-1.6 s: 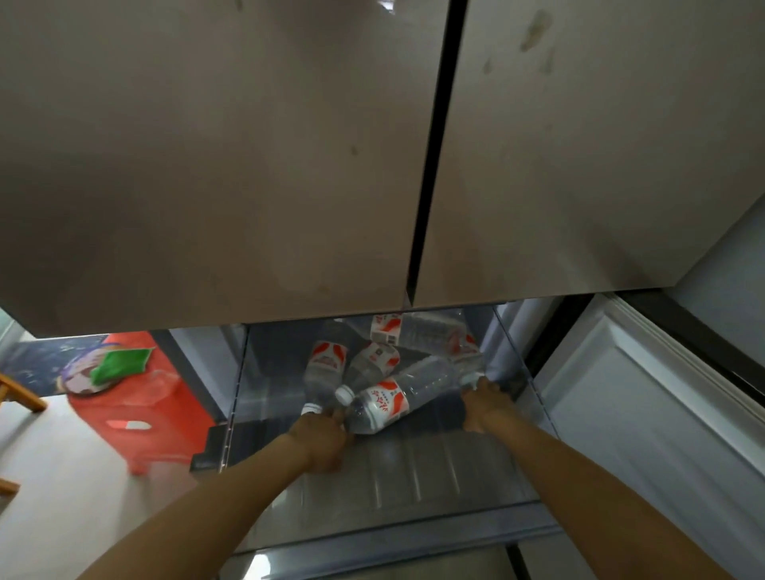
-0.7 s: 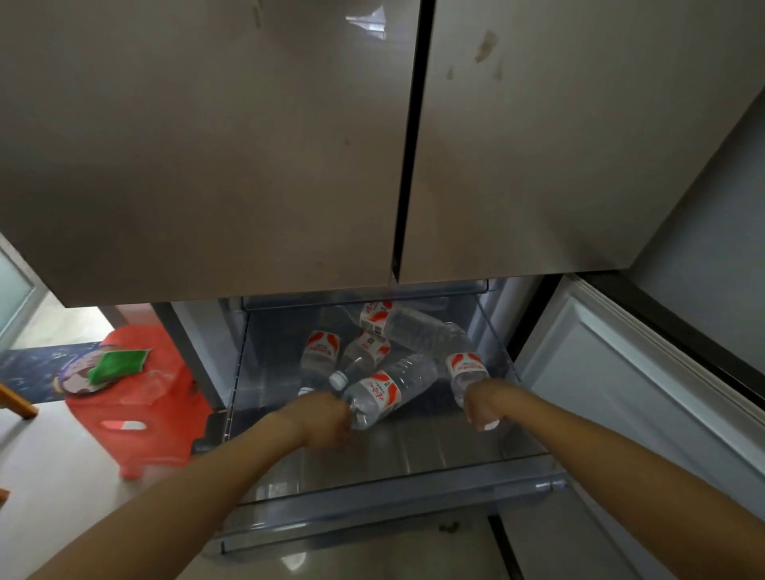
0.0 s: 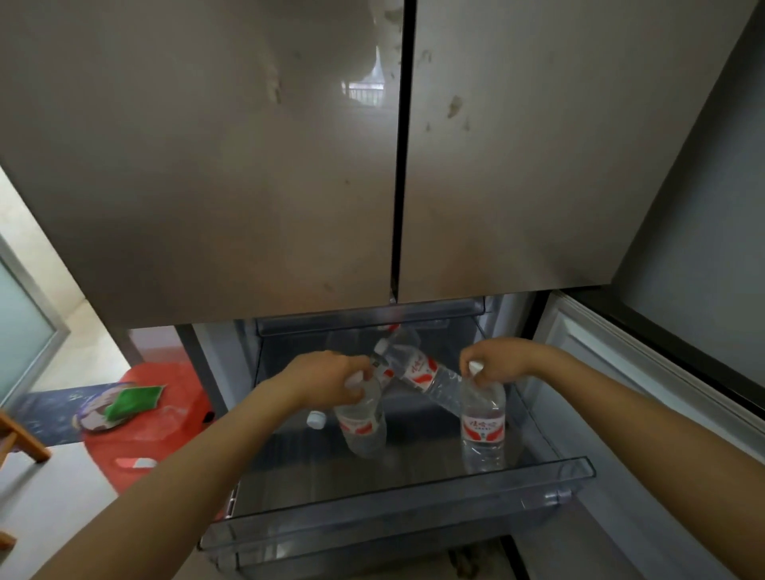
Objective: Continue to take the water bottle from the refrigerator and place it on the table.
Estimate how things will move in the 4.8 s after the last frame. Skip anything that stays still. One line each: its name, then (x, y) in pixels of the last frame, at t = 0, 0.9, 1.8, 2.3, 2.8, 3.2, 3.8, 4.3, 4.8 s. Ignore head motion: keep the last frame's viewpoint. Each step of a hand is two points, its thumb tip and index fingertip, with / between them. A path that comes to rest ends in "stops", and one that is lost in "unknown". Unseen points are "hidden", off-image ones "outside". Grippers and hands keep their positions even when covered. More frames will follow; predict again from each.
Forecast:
clear water bottle with red label: (360, 416) (356, 415) (396, 393) outside hidden hidden hidden hidden hidden
clear water bottle with red label: (483, 421) (477, 416) (567, 442) outside outside hidden hidden hidden hidden
left hand: (361, 389)/(367, 376) (366, 370)/(353, 368) (431, 317)/(422, 319) outside/(488, 557) unknown
right hand: (472, 383)/(465, 379) (467, 370)/(459, 354) (579, 361)/(585, 329) (697, 568)/(693, 520) outside unknown

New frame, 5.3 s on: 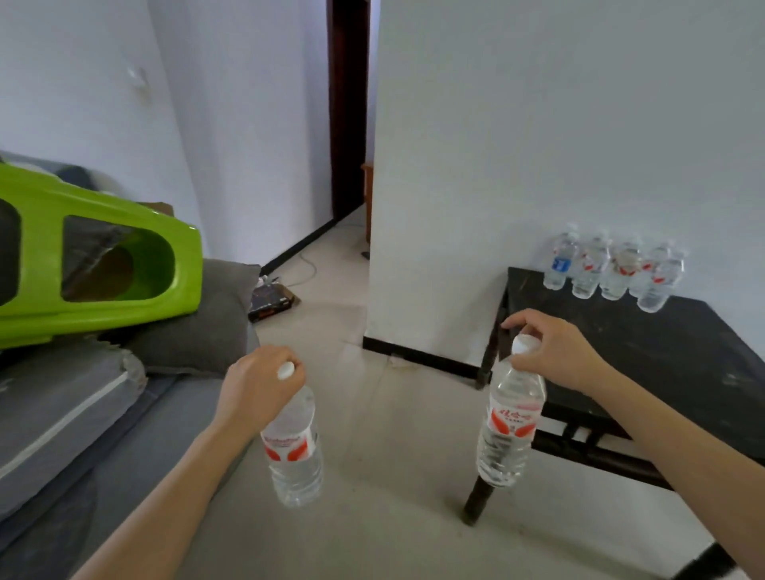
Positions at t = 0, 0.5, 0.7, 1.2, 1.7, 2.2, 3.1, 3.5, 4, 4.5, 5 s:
clear water bottle with red label: (292, 440) (347, 323) (351, 316) (402, 252) (482, 248) (528, 250) (551, 255) (562, 266) (566, 268) (561, 267) (559, 266)
clear water bottle with red label: (510, 416) (466, 306) (461, 299) (483, 250) (554, 266) (595, 270) (600, 269) (599, 270) (592, 261) stops
left hand: (299, 363)/(292, 378) (355, 275)/(352, 276) (364, 267)/(360, 269) (417, 222)/(413, 233) (501, 225)/(496, 226) (547, 230)/(542, 234) (573, 239)/(568, 240) (581, 252)/(576, 251) (580, 257)/(577, 252) (585, 254)/(587, 249) (579, 258)/(587, 250)
right hand: (506, 360)/(499, 329) (477, 292)/(476, 275) (464, 278)/(464, 266) (502, 243)/(508, 238) (569, 255)/(574, 252) (606, 259)/(616, 260) (611, 260)/(623, 260) (612, 261)/(624, 260) (598, 254)/(603, 256) (611, 256)/(615, 259) (602, 255)/(623, 253)

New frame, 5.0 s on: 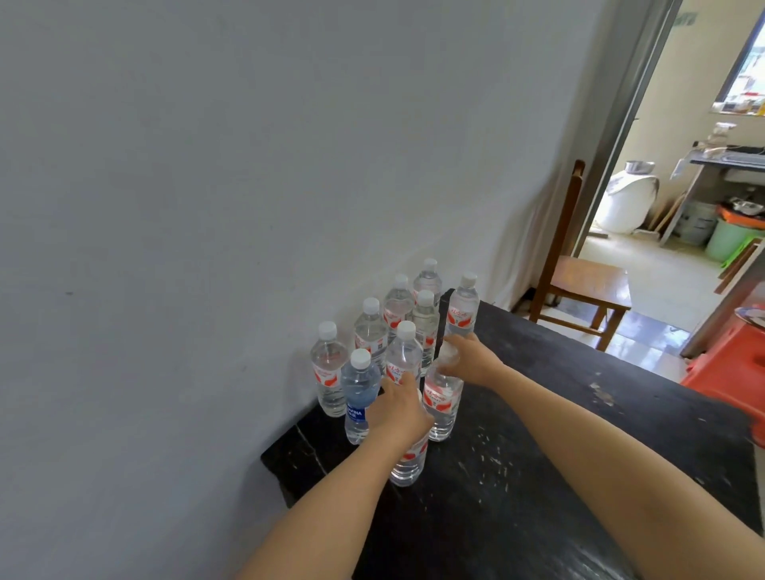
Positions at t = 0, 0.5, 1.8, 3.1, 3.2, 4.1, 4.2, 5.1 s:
clear water bottle with red label: (409, 452) (407, 448) (306, 493) hidden hidden hidden hidden hidden
left hand: (426, 410)/(411, 374) (437, 377)/(421, 361) outside/(475, 548) unknown
right hand: (434, 365)/(443, 334) (500, 371)/(499, 353) outside unknown

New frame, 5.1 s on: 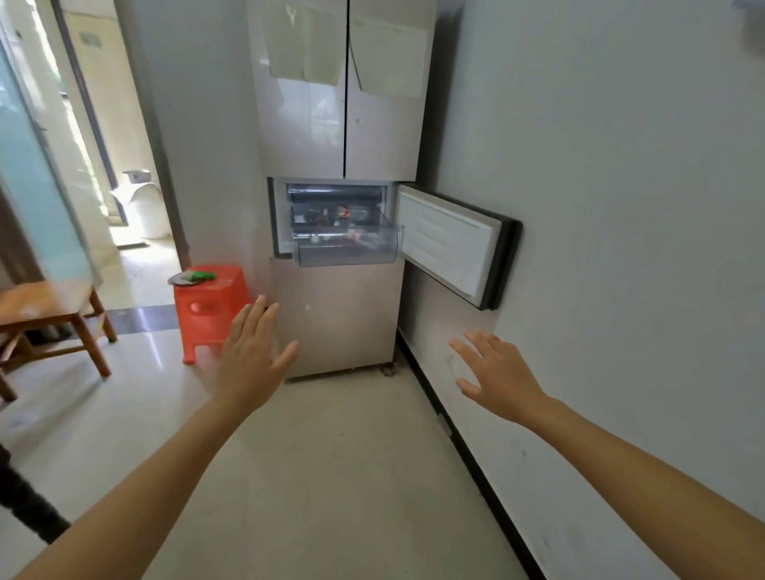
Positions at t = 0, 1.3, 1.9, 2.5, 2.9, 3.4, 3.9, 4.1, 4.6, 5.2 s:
clear water bottle with red label: (360, 237) (360, 237) (360, 237) (360, 237) (359, 236) (356, 241) (376, 225) stops
left hand: (298, 339)/(273, 307) (323, 220)/(312, 210) (310, 208)/(305, 203) (325, 200)/(318, 207) (328, 219)/(325, 223) (329, 226)/(328, 229) (337, 227)/(333, 227) (333, 233)/(329, 229) (332, 240)/(332, 231) (334, 227)/(334, 223)
right hand: (465, 405)/(456, 349) (391, 226)/(388, 208) (375, 208)/(375, 194) (360, 214)/(358, 206) (353, 228)/(349, 221) (351, 239)/(345, 222) (366, 217)/(379, 208) (371, 221)/(382, 214) stops

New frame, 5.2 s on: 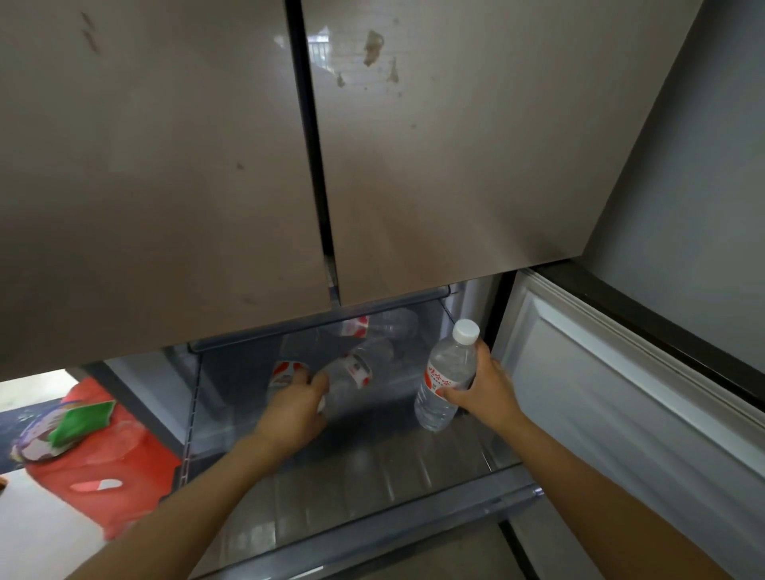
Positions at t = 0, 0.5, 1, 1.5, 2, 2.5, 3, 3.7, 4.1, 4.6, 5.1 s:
clear water bottle with red label: (446, 377) (447, 380) (445, 388) (463, 407) (577, 374) outside outside outside hidden hidden hidden
clear water bottle with red label and barcode: (353, 372) (355, 401) (362, 408) (368, 417) (408, 382) (563, 495) (597, 577) outside hidden hidden hidden
left hand: (322, 411)/(322, 383) (362, 364)/(361, 352) (371, 381)/(358, 360) (382, 376)/(362, 367) (437, 329)/(403, 321) (655, 437)/(593, 405) outside/(655, 562) unknown
right hand: (434, 391)/(464, 336) (432, 394)/(463, 337) (452, 355)/(446, 326) (471, 375)/(467, 356) (605, 301)/(619, 258) outside outside outside unknown

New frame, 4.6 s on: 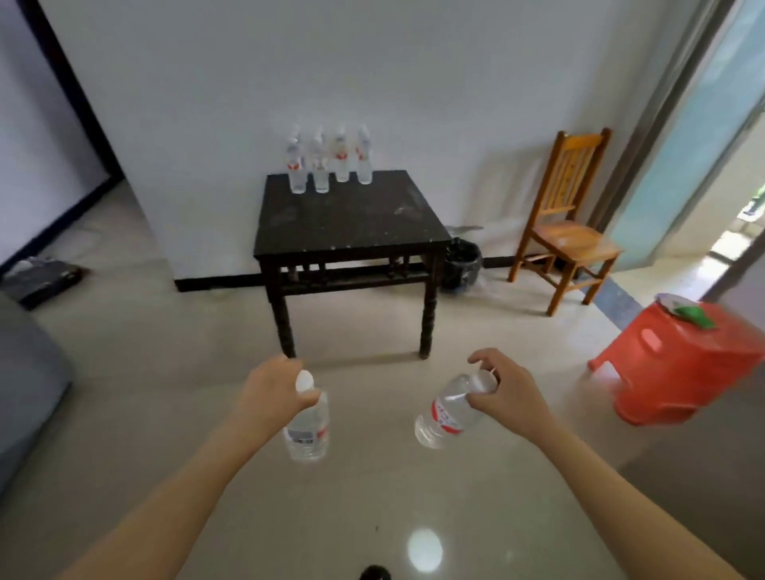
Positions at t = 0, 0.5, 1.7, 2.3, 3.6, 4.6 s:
clear water bottle with red label: (452, 410) (232, 410) (136, 206) (228, 163) (319, 178) (356, 154)
clear water bottle with red label and barcode: (306, 422) (47, 460) (72, 227) (179, 165) (328, 143) (334, 150)
left hand: (319, 380)/(297, 383) (67, 418)/(34, 422) (80, 205)/(69, 202) (191, 157)/(182, 153) (339, 134)/(336, 132) (343, 146)/(342, 145)
right hand: (470, 398)/(465, 362) (235, 386)/(229, 359) (139, 192)/(138, 186) (237, 154)/(239, 147) (330, 173)/(335, 168) (361, 145)/(369, 145)

